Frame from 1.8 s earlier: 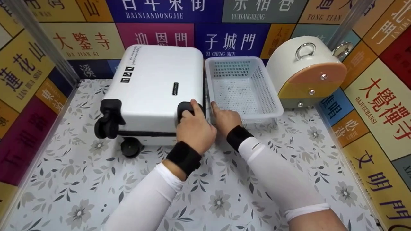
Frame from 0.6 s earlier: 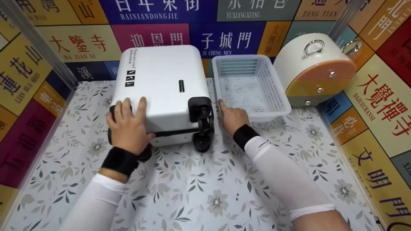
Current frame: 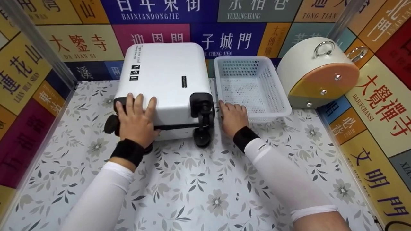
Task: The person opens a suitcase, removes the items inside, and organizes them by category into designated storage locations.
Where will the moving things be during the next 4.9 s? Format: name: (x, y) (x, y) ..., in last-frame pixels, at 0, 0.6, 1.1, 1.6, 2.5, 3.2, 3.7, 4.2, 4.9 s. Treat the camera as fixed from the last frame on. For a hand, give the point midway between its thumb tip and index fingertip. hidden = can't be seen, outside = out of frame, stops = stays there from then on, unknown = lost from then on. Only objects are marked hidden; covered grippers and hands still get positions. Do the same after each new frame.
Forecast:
white hard-shell suitcase: (164, 89) (165, 87) (166, 88) (165, 88) (163, 86) (162, 87) (160, 86) (156, 84) (150, 83)
left hand: (163, 112) (164, 109) (164, 109) (171, 111) (158, 121) (140, 117) (138, 115) (131, 114) (124, 112)
right hand: (224, 106) (216, 112) (217, 115) stops

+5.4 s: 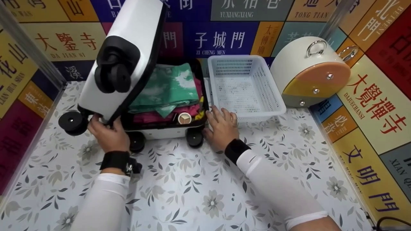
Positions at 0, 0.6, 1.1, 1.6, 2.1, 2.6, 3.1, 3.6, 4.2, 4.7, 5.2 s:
white hard-shell suitcase: (136, 83) (124, 87) (120, 89) (118, 90) (118, 92) (119, 93) (119, 95) (119, 96) stops
green tie-dye garment: (168, 88) (168, 88) (168, 88) (168, 88) (168, 88) (168, 88) (168, 88) (168, 88) (168, 88) (168, 88) (159, 86)
left hand: (112, 111) (103, 114) (98, 117) (94, 120) (93, 121) (94, 122) (96, 122) (96, 122) (107, 121) (124, 96) (134, 92)
right hand: (210, 117) (210, 117) (210, 117) (210, 117) (210, 117) (210, 117) (210, 117) (210, 117) (210, 118) (205, 102) (200, 84)

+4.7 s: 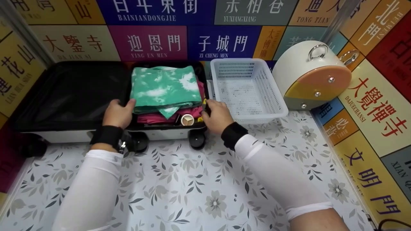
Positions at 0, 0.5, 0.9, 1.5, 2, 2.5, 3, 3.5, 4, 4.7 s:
green tie-dye garment: (165, 89) (164, 88) (164, 88) (165, 87) (167, 86) (171, 84) (192, 76) (230, 75) (243, 88) (237, 91)
left hand: (129, 96) (139, 93) (143, 96) (141, 92) (145, 93) (149, 91) (170, 82) (210, 81) (230, 93) (226, 99)
right hand: (208, 103) (203, 86) (199, 87) (195, 93) (200, 90) (204, 90) (225, 83) (261, 84) (272, 96) (263, 97)

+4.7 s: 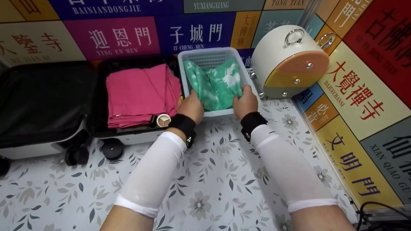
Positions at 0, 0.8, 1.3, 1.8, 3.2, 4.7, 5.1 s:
left hand: (203, 93) (208, 103) (208, 99) (183, 89) (119, 103) stops
right hand: (242, 89) (241, 90) (239, 88) (239, 87) (173, 90) (170, 96) (165, 100)

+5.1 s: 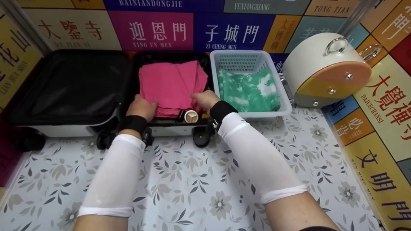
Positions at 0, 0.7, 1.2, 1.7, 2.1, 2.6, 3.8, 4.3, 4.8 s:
pink folded garment: (172, 88) (173, 88) (172, 87) (173, 82) (174, 70) (185, 64) (243, 72) (252, 79) (253, 80)
left hand: (152, 95) (151, 96) (153, 92) (155, 87) (156, 80) (165, 76) (223, 82) (232, 88) (233, 90)
right hand: (196, 96) (194, 99) (198, 96) (197, 92) (199, 83) (211, 78) (267, 88) (275, 95) (275, 96)

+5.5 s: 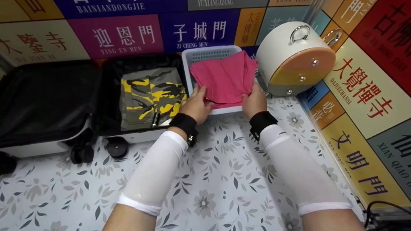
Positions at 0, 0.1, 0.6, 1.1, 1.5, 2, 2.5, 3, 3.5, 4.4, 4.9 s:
left hand: (214, 91) (216, 94) (217, 98) (216, 99) (216, 99) (213, 98) (171, 79) (137, 88) (137, 104) (136, 107) (136, 108)
right hand: (251, 85) (252, 84) (248, 86) (247, 88) (246, 88) (247, 87) (225, 80) (191, 83) (175, 92) (172, 97) (170, 101)

